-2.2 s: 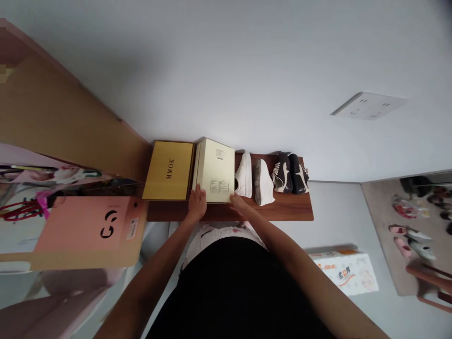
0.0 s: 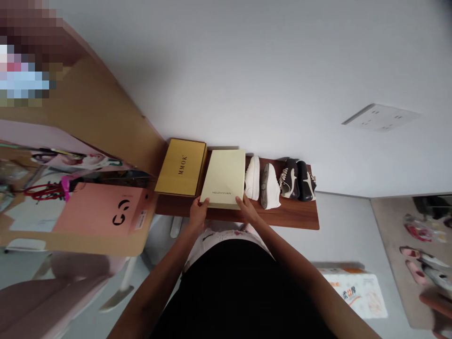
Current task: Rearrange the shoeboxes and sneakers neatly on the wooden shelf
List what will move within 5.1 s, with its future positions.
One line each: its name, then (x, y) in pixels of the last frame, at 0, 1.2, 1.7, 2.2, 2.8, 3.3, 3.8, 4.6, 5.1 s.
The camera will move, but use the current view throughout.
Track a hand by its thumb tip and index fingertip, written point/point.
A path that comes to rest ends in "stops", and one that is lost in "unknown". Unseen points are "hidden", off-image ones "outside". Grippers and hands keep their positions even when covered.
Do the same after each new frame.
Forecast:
white sneaker: (270, 186) (270, 186) (269, 186) (270, 181) (271, 175) (268, 175) (267, 178) stops
left hand: (208, 198)/(204, 197) (207, 197)/(201, 192) (255, 200)/(246, 189) (260, 194)/(256, 189) (258, 191)/(257, 189) (258, 192)/(255, 189) (289, 200)/(286, 192) (299, 196)/(298, 193) (297, 196)/(296, 194)
right hand: (236, 199)/(237, 188) (239, 196)/(239, 192) (269, 208)/(273, 202) unknown

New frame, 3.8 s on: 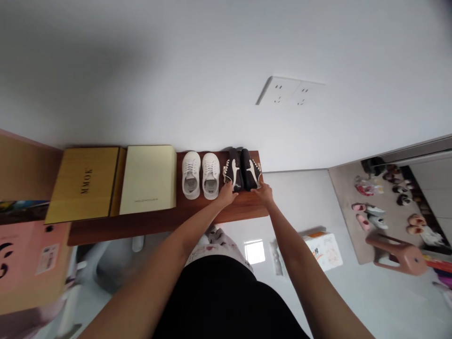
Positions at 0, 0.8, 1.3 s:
left hand: (235, 195)/(233, 187) (243, 189)/(244, 186) (242, 190)/(242, 187)

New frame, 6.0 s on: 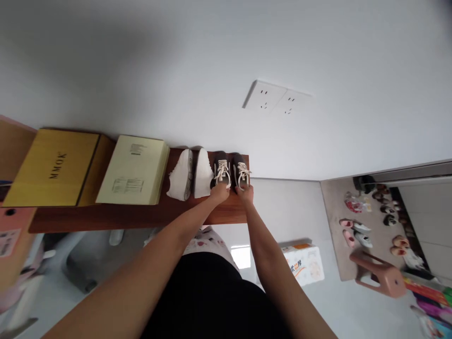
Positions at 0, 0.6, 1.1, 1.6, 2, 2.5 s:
yellow shoebox: (59, 168) (59, 168) (59, 168) (6, 168) (62, 172) (64, 176)
left hand: (228, 190)/(228, 190) (214, 196)/(212, 191) (76, 206)/(75, 208) (33, 208)/(22, 204) (69, 218)/(88, 212) (78, 221)/(97, 215)

